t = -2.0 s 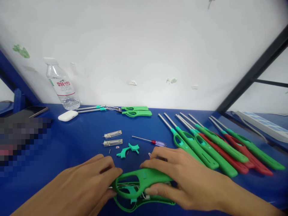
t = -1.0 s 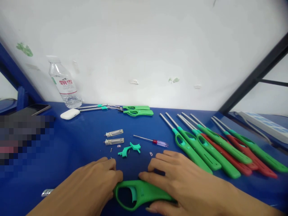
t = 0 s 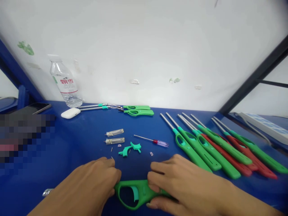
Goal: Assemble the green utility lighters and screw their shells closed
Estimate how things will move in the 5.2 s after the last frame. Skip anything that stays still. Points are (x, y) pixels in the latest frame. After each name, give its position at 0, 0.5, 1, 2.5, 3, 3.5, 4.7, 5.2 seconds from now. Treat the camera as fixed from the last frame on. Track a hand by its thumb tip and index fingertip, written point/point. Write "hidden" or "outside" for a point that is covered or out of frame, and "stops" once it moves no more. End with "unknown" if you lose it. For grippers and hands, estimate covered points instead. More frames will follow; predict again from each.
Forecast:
green utility lighter: (140, 193) (140, 193) (139, 183) (151, 166) (148, 169) (152, 171) (132, 171) (134, 170)
green lighter shell half: (144, 191) (143, 191) (145, 182) hidden hidden hidden hidden hidden
left hand: (102, 183)/(114, 184) (102, 180)/(111, 187) (102, 177)/(116, 174) (117, 152)/(135, 159) (116, 163)/(135, 155) (125, 161)/(140, 160) unknown
right hand: (148, 211)/(162, 196) (147, 209)/(158, 197) (146, 201)/(142, 171) (148, 167)/(170, 181) (146, 176)/(169, 182) (151, 170)/(172, 186) (145, 179)/(151, 180) (144, 177)/(145, 176)

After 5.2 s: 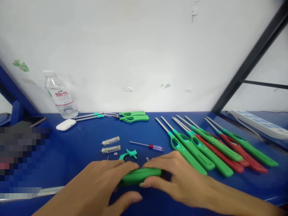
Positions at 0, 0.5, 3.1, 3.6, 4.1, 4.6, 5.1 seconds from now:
green utility lighter: (130, 178) (134, 174) hidden (123, 187) (116, 186) stops
small screwdriver with red and purple handle: (149, 146) (149, 146) (149, 146) (149, 146) (149, 146) (149, 146) (152, 136)
left hand: (136, 183)/(136, 176) (135, 177)/(137, 177) unknown
right hand: (139, 184)/(141, 183) (140, 185)/(161, 187) (148, 157)/(144, 159) (145, 162)/(141, 164) (144, 168)/(137, 166) (154, 146)/(152, 145) (159, 138)/(158, 138)

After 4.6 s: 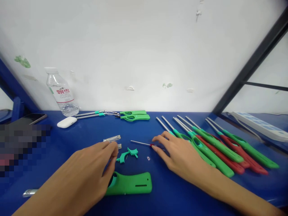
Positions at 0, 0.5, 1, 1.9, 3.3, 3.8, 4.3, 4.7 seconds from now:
green utility lighter: (118, 184) (118, 184) (118, 184) (118, 184) (97, 188) (135, 184) (144, 183) (144, 183)
small screwdriver with red and purple handle: (150, 145) (154, 135) (184, 139) hidden (175, 153) (170, 160) (172, 158) (174, 160)
left hand: (114, 153)/(116, 161) (132, 159)/(143, 159) (138, 158)/(144, 163) (141, 161)/(150, 165) (140, 179)/(151, 174) (124, 189)/(139, 184) (134, 189)/(146, 184) (134, 187)/(146, 183)
right hand: (155, 146)/(153, 144) (160, 137)/(159, 137) (178, 128)/(178, 125) (178, 139)/(180, 133) (161, 154)/(162, 146) (159, 168)/(153, 157) (156, 178)/(153, 159) (160, 175)/(150, 154)

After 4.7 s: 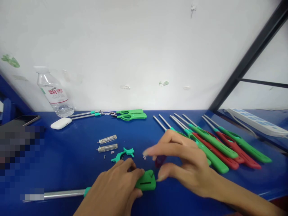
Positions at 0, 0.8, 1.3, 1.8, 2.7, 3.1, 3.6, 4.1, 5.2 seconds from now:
green utility lighter: (140, 182) (138, 178) (137, 177) (137, 177) (138, 177) (138, 177) (138, 177) (138, 177) (129, 164)
small screwdriver with red and purple handle: (158, 163) (154, 157) (153, 159) (154, 159) (153, 157) (154, 159) (154, 161) (156, 162) (148, 139)
left hand: (130, 187)/(142, 182) (127, 183)/(140, 175) (127, 185)/(139, 179) (127, 184)/(138, 180) (128, 182)/(139, 176) (128, 183)/(140, 176) (128, 183)/(139, 179) (127, 182)/(140, 178) (97, 173)/(129, 157)
right hand: (152, 175)/(143, 154) (156, 155)/(140, 141) (161, 151)/(139, 142) (154, 158)/(144, 151) (158, 151)/(138, 136) (158, 152)/(138, 132) (160, 160)/(140, 146) (149, 166)/(152, 159) (134, 187)/(138, 162)

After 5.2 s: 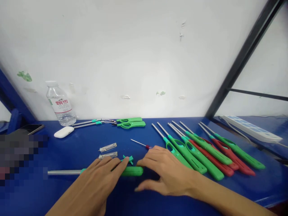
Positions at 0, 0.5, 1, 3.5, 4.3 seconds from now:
green utility lighter: (128, 172) (126, 162) (135, 163) (148, 144) (146, 151)
left hand: (98, 181)/(129, 164) (109, 167)/(118, 156) (113, 163)/(124, 153) (83, 148)/(93, 143) (129, 156)/(131, 148)
right hand: (134, 194)/(137, 169) (145, 156)/(156, 170) (144, 158)/(160, 171) (162, 166)/(150, 139) (162, 178)/(161, 150)

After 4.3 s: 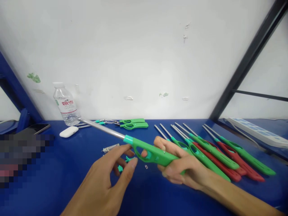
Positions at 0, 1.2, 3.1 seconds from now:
green utility lighter: (148, 152) (157, 146) (169, 160)
left hand: (133, 157)/(135, 149) (133, 156)/(136, 152) (97, 130)/(96, 124)
right hand: (166, 180)/(165, 152) (151, 146)/(153, 147) unknown

